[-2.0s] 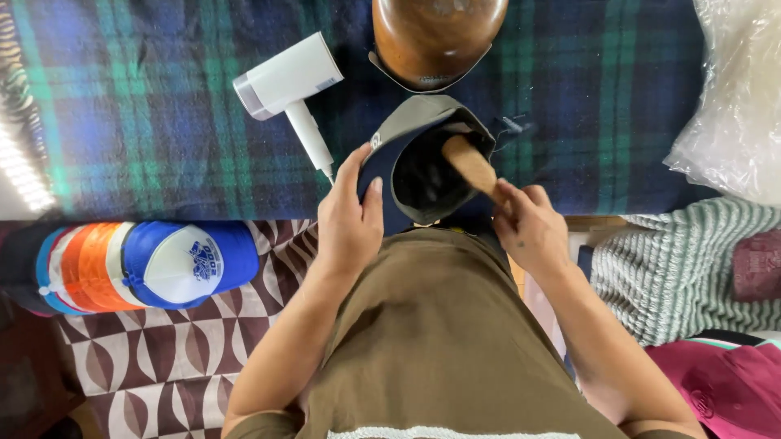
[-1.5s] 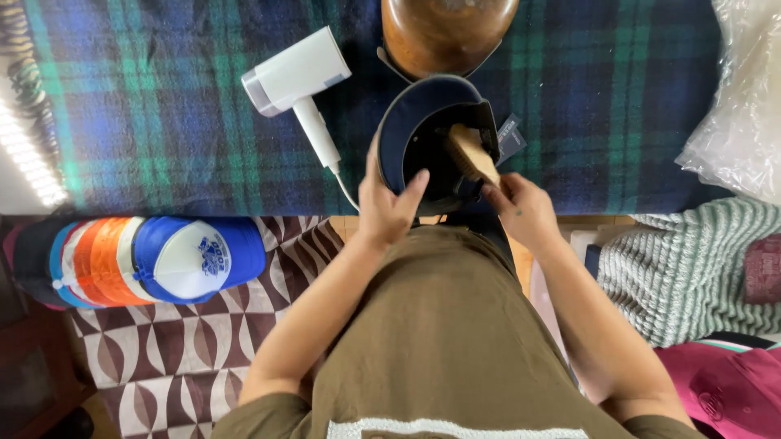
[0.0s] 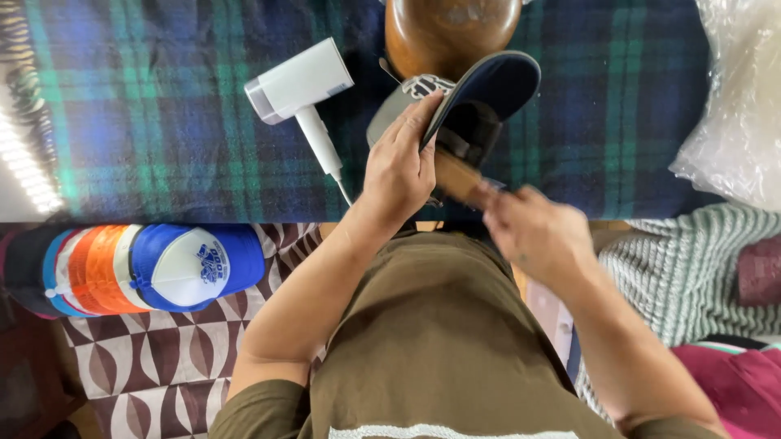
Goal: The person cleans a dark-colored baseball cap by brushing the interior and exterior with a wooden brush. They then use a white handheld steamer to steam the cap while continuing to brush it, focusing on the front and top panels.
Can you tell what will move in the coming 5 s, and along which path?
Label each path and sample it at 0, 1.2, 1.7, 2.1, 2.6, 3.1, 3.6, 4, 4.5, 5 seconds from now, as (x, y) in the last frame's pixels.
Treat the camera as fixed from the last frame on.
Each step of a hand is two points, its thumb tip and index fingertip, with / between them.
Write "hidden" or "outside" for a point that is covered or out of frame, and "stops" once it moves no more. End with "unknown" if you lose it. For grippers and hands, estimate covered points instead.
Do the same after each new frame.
dark olive baseball cap: (454, 116) (456, 132) (418, 148) (459, 163) (439, 172) (449, 168) (470, 148) (483, 146) (476, 156) (413, 165)
wooden brush: (461, 179) (443, 159) (573, 149) (419, 151) (523, 97) (510, 101) (558, 57) (551, 167) (466, 180) (586, 144)
left hand: (435, 124)/(443, 92) (404, 149)/(394, 123) (365, 164)/(358, 147) (419, 206)/(397, 143) (407, 208)/(381, 158) (415, 207)/(385, 154) (414, 160)/(420, 166) (409, 169)/(416, 159) (407, 175)/(412, 157) (350, 153)/(353, 148)
right hand: (490, 219)/(496, 212) (453, 204)/(460, 176) (555, 206)/(566, 188) (440, 189)/(449, 176) (513, 147)/(530, 143) (496, 145)/(518, 142) (540, 127)/(544, 119) (547, 207)/(560, 206) (475, 217)/(485, 222) (570, 188)/(579, 181)

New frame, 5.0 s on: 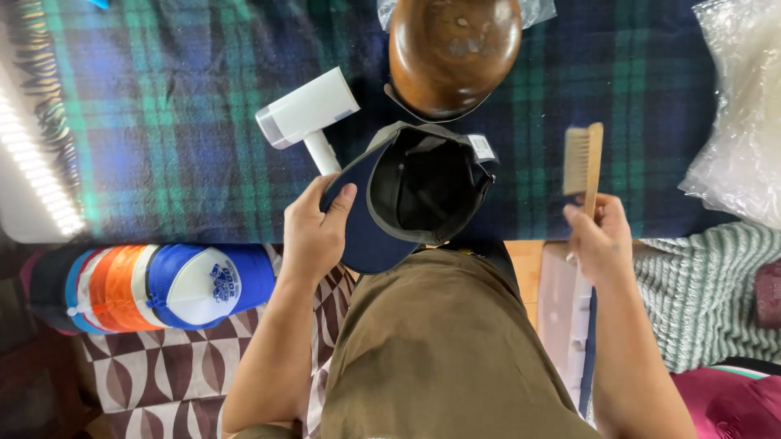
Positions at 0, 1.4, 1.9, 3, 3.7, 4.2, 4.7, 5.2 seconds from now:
dark olive baseball cap: (412, 193) (454, 181) (444, 188) (448, 181) (449, 167) (458, 179) stops
wooden brush: (585, 168) (552, 144) stops
white curved cap insert: hidden hidden hidden (664, 122) (442, 194) (461, 179) stops
left hand: (351, 183)/(354, 177) (399, 238)/(385, 221) (400, 191)/(392, 173) (393, 168)/(386, 155) (389, 200)/(389, 177) (414, 181)/(418, 182) (414, 181)/(419, 178) (408, 185)/(413, 184)
right hand: (572, 208)/(581, 200) (525, 163)/(533, 139) (484, 176)/(479, 148) (718, 162)/(737, 145) (490, 216)/(496, 212) (500, 184)/(509, 181) (491, 191)/(501, 170) (483, 189)/(510, 182)

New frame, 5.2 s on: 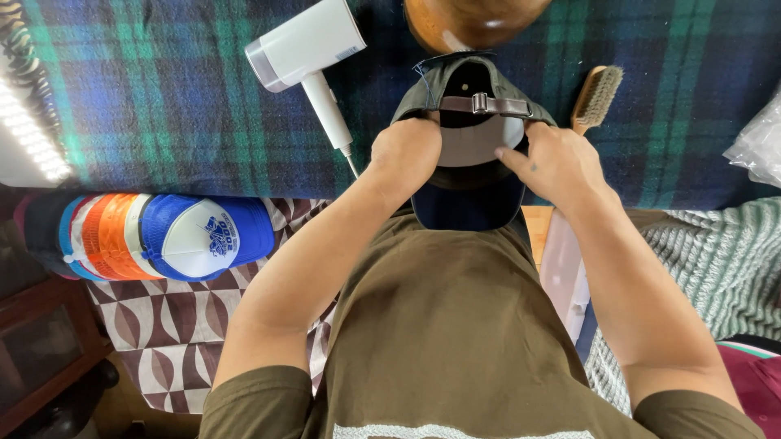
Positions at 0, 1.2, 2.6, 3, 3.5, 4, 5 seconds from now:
white curved cap insert: (476, 143) (492, 143) (491, 152) (494, 153) (493, 150) (489, 152) (465, 156)
left hand: (416, 144)/(421, 144) (442, 122)/(434, 124) (445, 142)/(446, 134) (476, 132)/(476, 132) (473, 141)/(471, 148) (468, 149)/(464, 153) (439, 190)/(422, 159)
right hand: (500, 153)/(531, 146) (438, 184)/(441, 179) (512, 145)/(513, 141) (522, 160)/(522, 160) (523, 151)/(522, 160) (506, 156)/(512, 164) (470, 178)/(499, 153)

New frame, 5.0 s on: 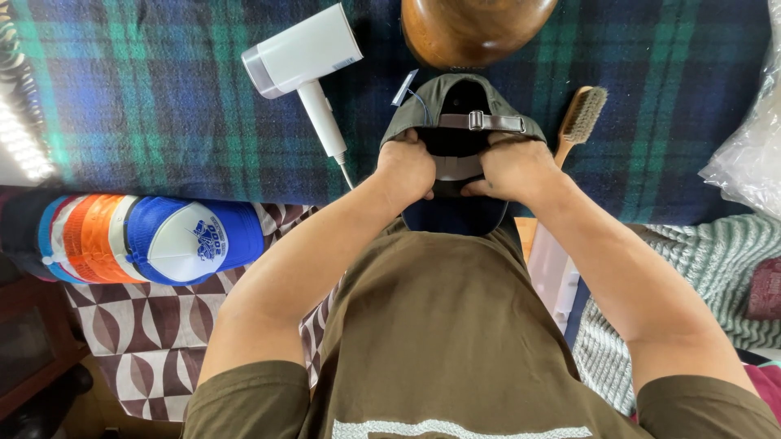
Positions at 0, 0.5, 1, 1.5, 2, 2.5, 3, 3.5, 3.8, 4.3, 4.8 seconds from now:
dark olive baseball cap: (461, 149) (466, 142) (486, 196) (491, 143) outside outside (472, 82) (473, 75) (469, 72) (466, 84) (466, 85)
white curved cap insert: (458, 167) (444, 170) (500, 221) hidden hidden hidden hidden hidden hidden hidden hidden
left hand: (431, 200)/(415, 168) (413, 172)/(411, 153) (408, 193)/(416, 133) (452, 99)/(446, 87) outside outside (431, 16)/outside outside outside (386, 107)/(386, 97) (406, 132)/(409, 128)
right hand: (463, 189)/(491, 166) (522, 103)/(494, 116) (529, 190)/(529, 238) (567, 106)/(559, 67) outside outside outside outside outside (571, 97)/(565, 92) (498, 146)/(507, 135)

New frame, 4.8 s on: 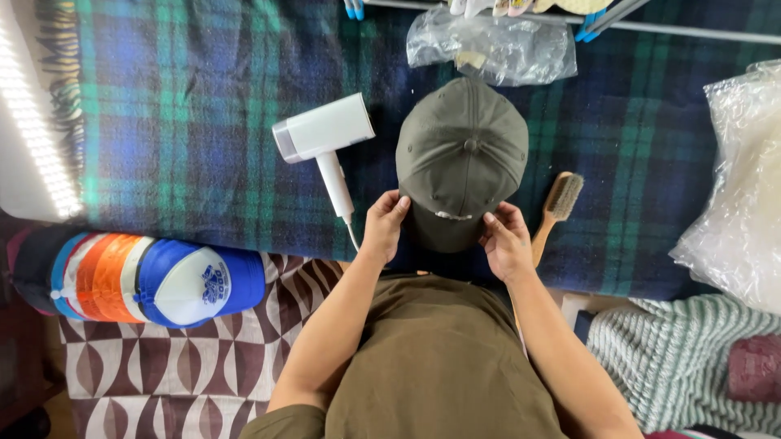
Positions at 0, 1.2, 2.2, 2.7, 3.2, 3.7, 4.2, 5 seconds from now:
wooden brush: (558, 207) (558, 207) (558, 207) (558, 207) (590, 203) (644, 105) (639, 149) (608, 61)
left hand: (407, 197)/(411, 194) (469, 77)/(481, 82) (440, 104)/(442, 84) (383, 129)/(382, 103) (414, 214)/(412, 204) (411, 213)/(409, 201) stops
right hand: (489, 214)/(496, 205) (507, 103)/(492, 90) (522, 123)/(501, 101) (568, 171)/(569, 156) (551, 227)/(573, 223) (609, 136)/(615, 107) (548, 210)/(568, 178) (534, 158)/(537, 130)

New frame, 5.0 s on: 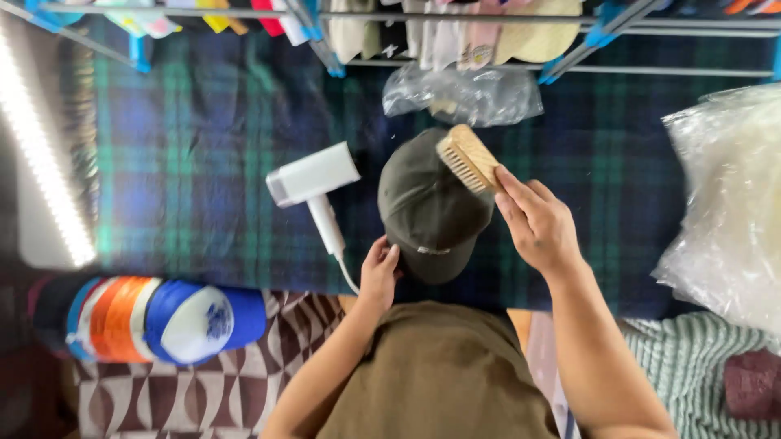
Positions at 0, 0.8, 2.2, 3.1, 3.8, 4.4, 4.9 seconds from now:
dark olive baseball cap: (433, 205) (439, 206) (419, 183) (415, 204) (416, 211) (424, 213) (425, 214)
wooden brush: (471, 161) (455, 159) (383, 226) (363, 139) (312, 197) (336, 249) (325, 251)
left hand: (396, 246)/(393, 235) (398, 248)/(395, 237) (433, 243)/(419, 193) (384, 142)/(378, 146) (358, 193)/(363, 179) (367, 247)/(366, 224) (359, 248)/(345, 224)
right hand: (497, 197)/(497, 173) (508, 171)/(502, 149) (479, 253)/(483, 239) (483, 201)/(489, 190) (480, 204)/(497, 181) stops

